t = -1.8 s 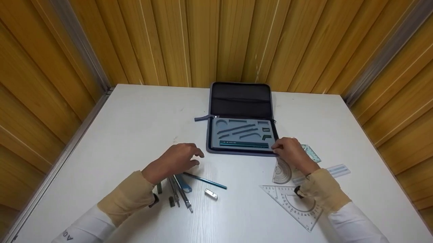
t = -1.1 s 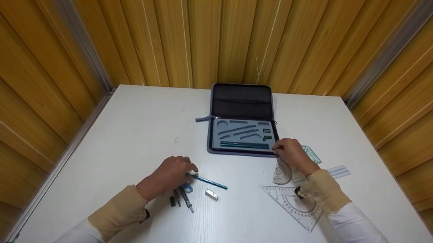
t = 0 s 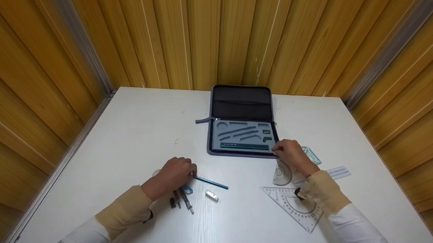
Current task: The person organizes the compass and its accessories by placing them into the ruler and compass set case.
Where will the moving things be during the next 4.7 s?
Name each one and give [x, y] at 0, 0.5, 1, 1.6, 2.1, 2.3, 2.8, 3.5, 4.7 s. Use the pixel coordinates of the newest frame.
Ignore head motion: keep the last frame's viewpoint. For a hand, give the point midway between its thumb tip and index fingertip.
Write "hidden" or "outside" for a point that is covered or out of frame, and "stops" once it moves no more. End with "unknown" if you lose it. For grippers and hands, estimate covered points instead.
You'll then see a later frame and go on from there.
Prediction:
teal pencil: [203, 180] [203, 178] [205, 166] [223, 147] [237, 145] [242, 146] [245, 146] stops
left hand: [197, 177] [197, 175] [198, 167] [211, 149] [226, 145] [230, 144] [238, 146] stops

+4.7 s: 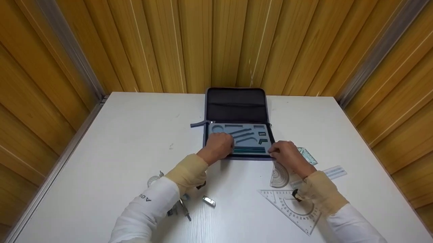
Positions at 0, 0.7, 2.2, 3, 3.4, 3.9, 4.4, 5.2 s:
small blue utility knife: [183, 196] [183, 196] [183, 196] [183, 196] [183, 196] [181, 194] [187, 184] [215, 158]
left hand: [235, 150] [231, 151] [196, 178] [190, 195] [187, 195] [186, 195] [190, 186] [220, 162]

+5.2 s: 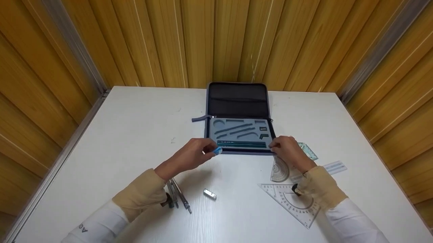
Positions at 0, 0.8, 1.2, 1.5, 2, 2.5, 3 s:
small blue utility knife: [216, 151] [237, 138] [246, 133] [249, 133] stops
left hand: [221, 156] [239, 141] [246, 138] [248, 136] stops

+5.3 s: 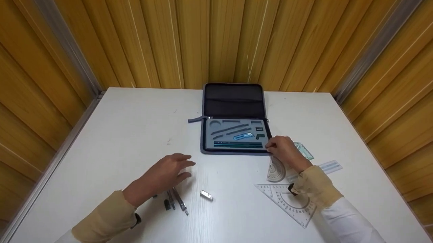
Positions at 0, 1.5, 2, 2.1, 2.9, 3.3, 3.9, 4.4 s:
silver and gray mechanical pencil: [178, 196] [178, 190] [179, 186] [180, 183] [188, 149] [190, 136] [214, 121] [229, 118]
left hand: [195, 172] [189, 202] [191, 196] [194, 192] [200, 152] [204, 136] [225, 123] [238, 120]

